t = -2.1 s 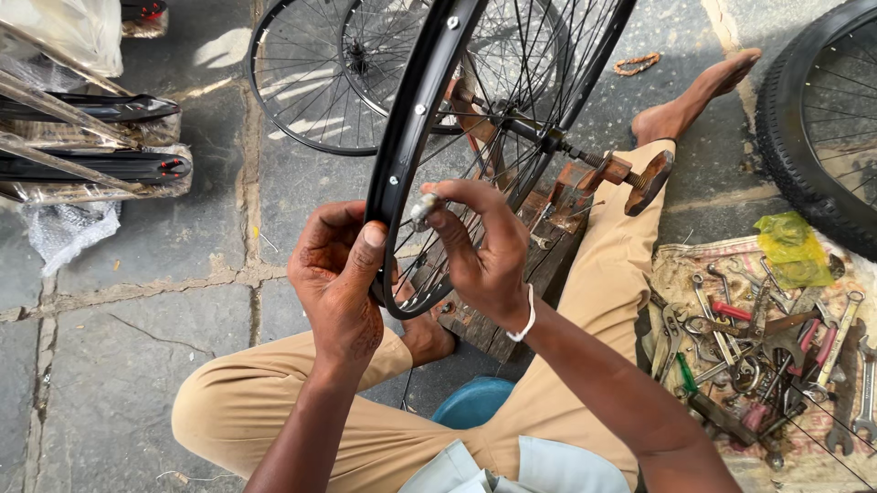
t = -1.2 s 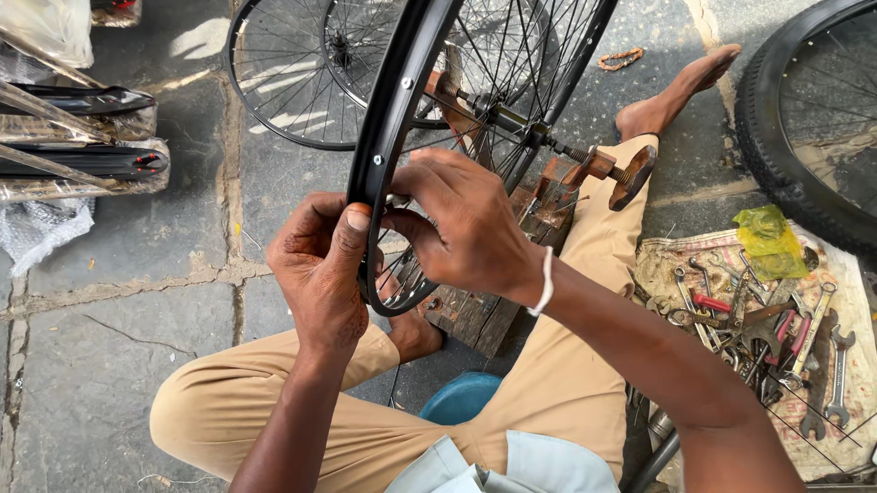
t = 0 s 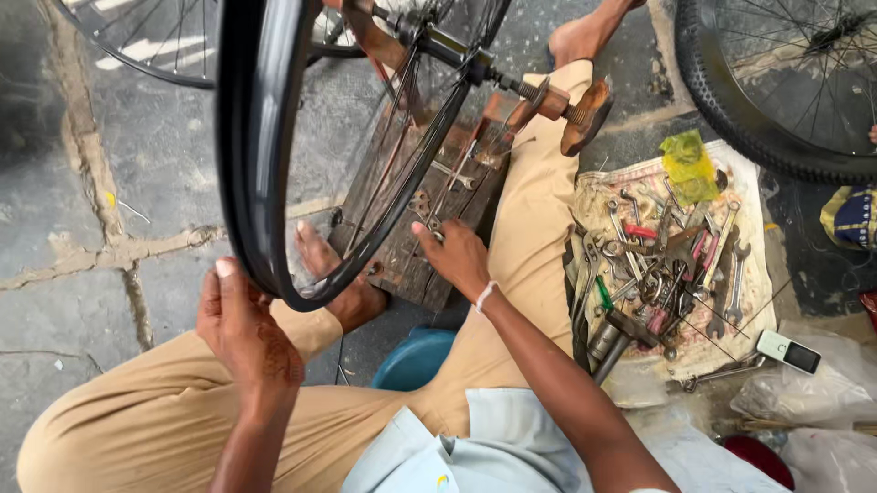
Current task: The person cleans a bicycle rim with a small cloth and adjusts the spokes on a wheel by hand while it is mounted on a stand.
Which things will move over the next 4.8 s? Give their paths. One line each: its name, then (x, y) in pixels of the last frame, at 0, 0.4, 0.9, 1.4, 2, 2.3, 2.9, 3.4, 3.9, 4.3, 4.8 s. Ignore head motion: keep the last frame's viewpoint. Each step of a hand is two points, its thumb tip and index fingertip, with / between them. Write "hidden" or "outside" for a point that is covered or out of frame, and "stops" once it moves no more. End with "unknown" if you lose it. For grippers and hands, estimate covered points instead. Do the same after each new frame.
black spoked bicycle wheel without tire: (397, 62) (398, 77) (394, 94) (391, 94) (296, 81) (339, 96) (385, 89) (424, 44) (460, 41) (461, 76) (424, 77)
small round metal spoke wrench: (436, 233) (431, 230) hidden hidden hidden hidden (433, 231) (345, 231) (343, 186) (426, 221) (460, 235)
left hand: (223, 276)/(248, 283) (315, 288)/(314, 275) (338, 294)/(327, 277) (345, 281)/(331, 263) (189, 222)/(99, 138) (292, 249)/(222, 204) (324, 296)/(307, 281) (334, 269)/(275, 211) (334, 261)/(274, 162) (372, 241)/(327, 115) (243, 243)/(280, 238)
right hand: (419, 232)/(447, 249) (407, 223)/(442, 249) (403, 224)/(438, 250) (404, 223)/(439, 250) (405, 221)/(442, 247) (406, 227)/(444, 251) (412, 225)/(444, 235) (344, 231)/(335, 193) (291, 185)/(300, 142) (348, 207)/(368, 165) (467, 232)/(470, 247)

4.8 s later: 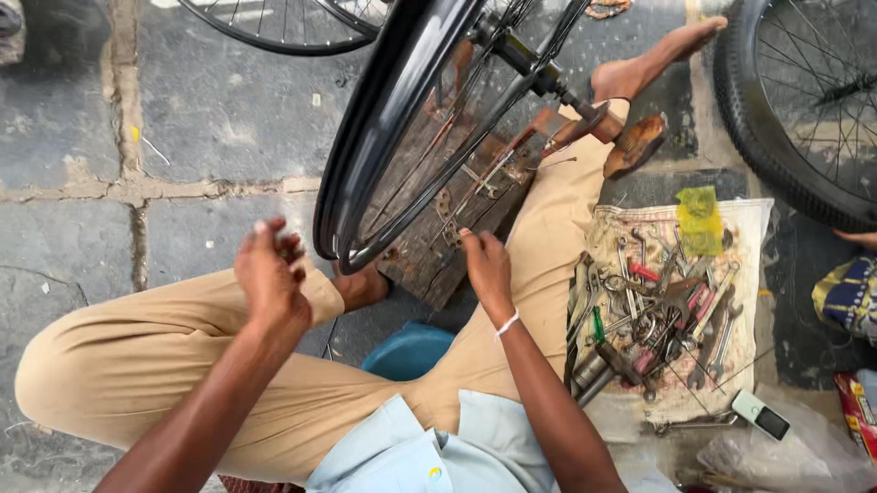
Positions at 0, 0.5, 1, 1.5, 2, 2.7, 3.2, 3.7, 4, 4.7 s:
black spoked bicycle wheel without tire: (466, 75) (428, 93) (428, 98) (415, 98) (429, 100) (434, 91) (534, 47) (591, 81) (579, 75) (607, 61)
small round metal spoke wrench: (463, 234) hidden hidden hidden hidden (433, 228) (437, 215) (446, 190) (455, 161) hidden
left hand: (259, 205)/(295, 207) (335, 278)/(332, 262) (355, 274)/(343, 250) (277, 258)/(234, 207) (355, 210)/(330, 181) (317, 294)/(274, 252) (406, 233)/(367, 163) (457, 237)/(439, 136) (438, 240)/(377, 113) (450, 217)/(412, 130)
right hand: (472, 233)/(470, 248) (415, 221)/(447, 251) (415, 219)/(447, 252) (415, 221)/(447, 252) (415, 219)/(446, 251) (422, 246)/(433, 236) (410, 218)/(384, 148) (423, 218)/(464, 171) (432, 171)/(463, 111) (412, 200)/(449, 157)

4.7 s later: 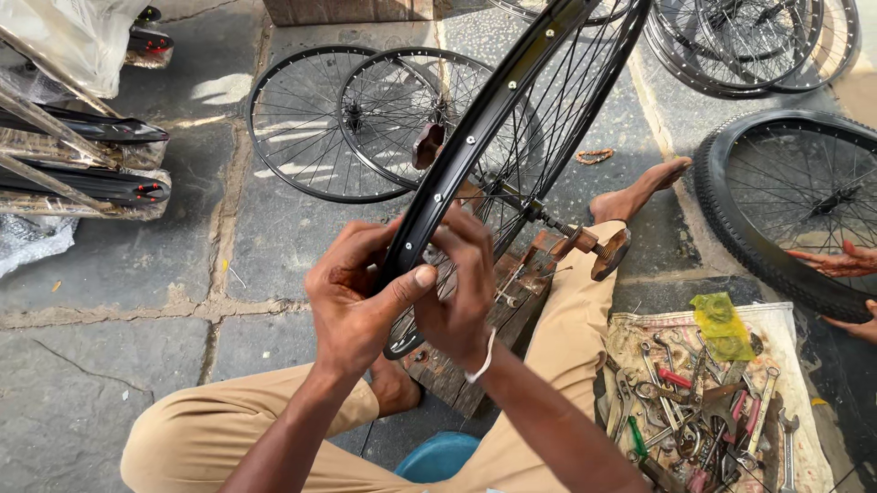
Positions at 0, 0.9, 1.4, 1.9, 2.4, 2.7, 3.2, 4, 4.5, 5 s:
black spoked bicycle wheel without tire: (507, 189) (476, 206) (456, 217) (445, 229) (446, 227) (445, 217) (433, 212) (445, 217) (488, 192) (505, 194)
small round metal spoke wrench: hidden (465, 345) hidden hidden hidden hidden hidden (438, 328) hidden hidden
left hand: (429, 272)/(409, 227) (326, 334)/(327, 325) (379, 358)/(374, 348) (386, 355)/(382, 340) (392, 354)/(384, 342) (383, 336)/(371, 324) (396, 292)/(361, 250) (357, 358)/(339, 317) (413, 298)/(392, 265) (426, 290)/(416, 251)
right hand: (408, 264)/(428, 239) (449, 332)/(472, 360) (437, 326)/(466, 355) (434, 325)/(464, 353) (434, 326)/(462, 357) (435, 325)/(464, 353) (434, 324)/(464, 354) (433, 341)/(442, 333) (413, 295)/(397, 251) (411, 291)/(429, 261)

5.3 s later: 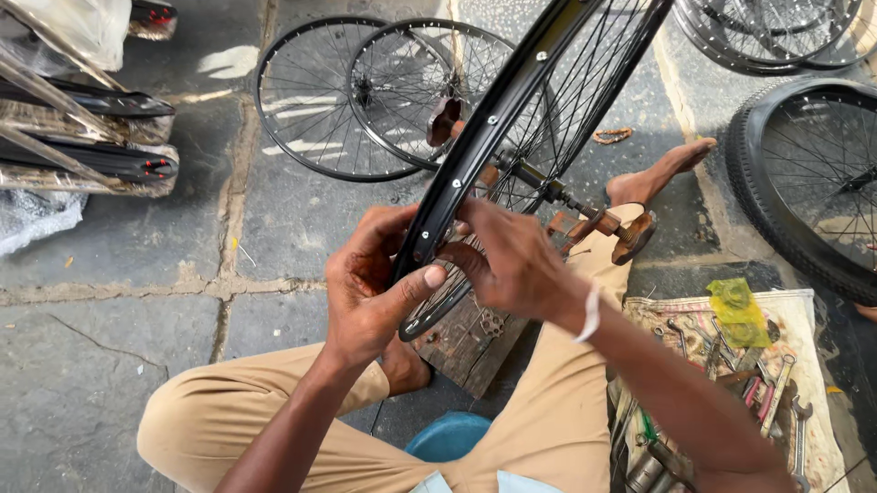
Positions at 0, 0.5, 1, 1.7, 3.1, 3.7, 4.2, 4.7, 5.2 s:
black spoked bicycle wheel without tire: (521, 164) (531, 162) (538, 163) (549, 165) (547, 159) (541, 159) (541, 153) (528, 166) (463, 193)
small round metal spoke wrench: hidden hidden (446, 236) (483, 248) (446, 212) (448, 214) (441, 231) (450, 205) hidden
left hand: (441, 273)/(427, 211) (434, 270)/(389, 204) (437, 277)/(398, 211) (431, 296)/(387, 221) (426, 254)/(405, 214) (423, 260)/(398, 223) (432, 266)/(402, 205) (446, 242)/(399, 130) (286, 300)/(300, 299)
right hand: (435, 252)/(438, 197) (423, 230)/(432, 203) (444, 246)/(440, 209) (453, 269)/(496, 243) (430, 245)/(423, 199) (440, 238)/(410, 203) (423, 224)/(435, 207) (444, 225)/(456, 207) (472, 303)/(491, 325)

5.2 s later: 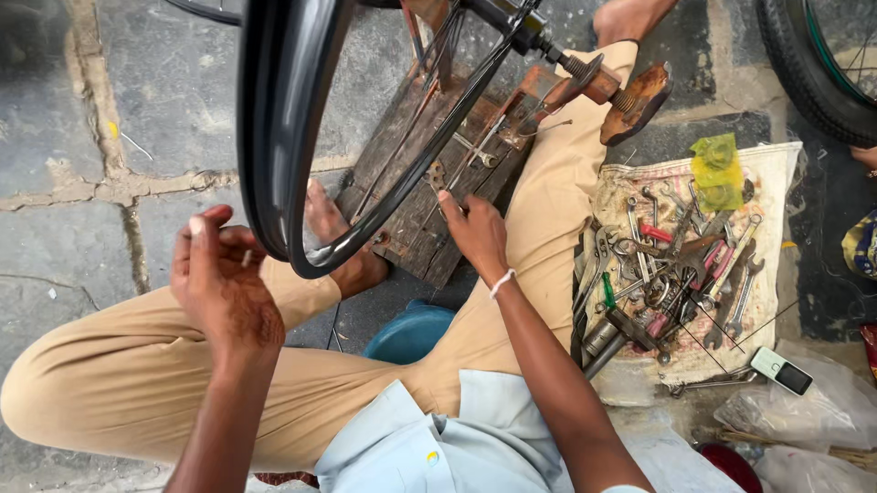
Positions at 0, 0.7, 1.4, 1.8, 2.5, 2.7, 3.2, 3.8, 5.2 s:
black spoked bicycle wheel without tire: (425, 55) (423, 69) (428, 63) (415, 52) (414, 52) (428, 66) (436, 36) outside outside
small round metal spoke wrench: hidden hidden hidden hidden hidden hidden (410, 223) (373, 160) (491, 222)
left hand: (198, 232)/(218, 227) (347, 259)/(334, 243) (358, 259)/(348, 243) (271, 278)/(224, 258) (337, 244)/(312, 217) (365, 251)/(349, 231) (312, 263)/(311, 235) (316, 186)/(317, 163) (341, 78)/(347, 80)
right hand: (444, 198)/(467, 220) (421, 191)/(456, 222) (422, 194)/(456, 226) (425, 193)/(460, 224) (426, 193)/(461, 223) (427, 193)/(462, 223) (411, 245)/(418, 222) (360, 214)/(332, 165) (490, 228)/(489, 234)

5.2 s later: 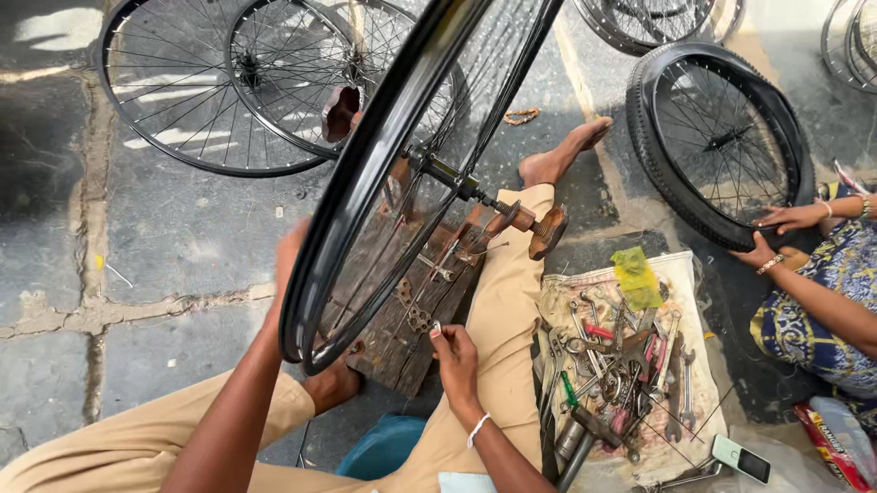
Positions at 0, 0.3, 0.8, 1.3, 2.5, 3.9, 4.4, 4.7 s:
black spoked bicycle wheel without tire: (425, 164) (432, 182) (489, 202) (479, 189) (386, 218) (396, 203) (420, 176) (439, 185)
small round metal spoke wrench: (436, 327) (439, 334) (431, 340) (415, 342) (321, 410) (369, 358) (359, 314) (354, 293)
left hand: (308, 217)/(312, 219) (355, 293)/(345, 294) (373, 297)/(360, 299) (369, 296)/(357, 301) (346, 291)/(330, 299) (345, 287)/(336, 291) (252, 285)/(277, 262) (323, 307)/(318, 303)
right hand: (435, 332)/(435, 338) (437, 337)/(437, 341) (427, 342)/(429, 347) (411, 347)/(415, 349) (292, 395)/(325, 410) (348, 369)/(368, 358) (354, 329)/(350, 296) (346, 324)/(341, 288)

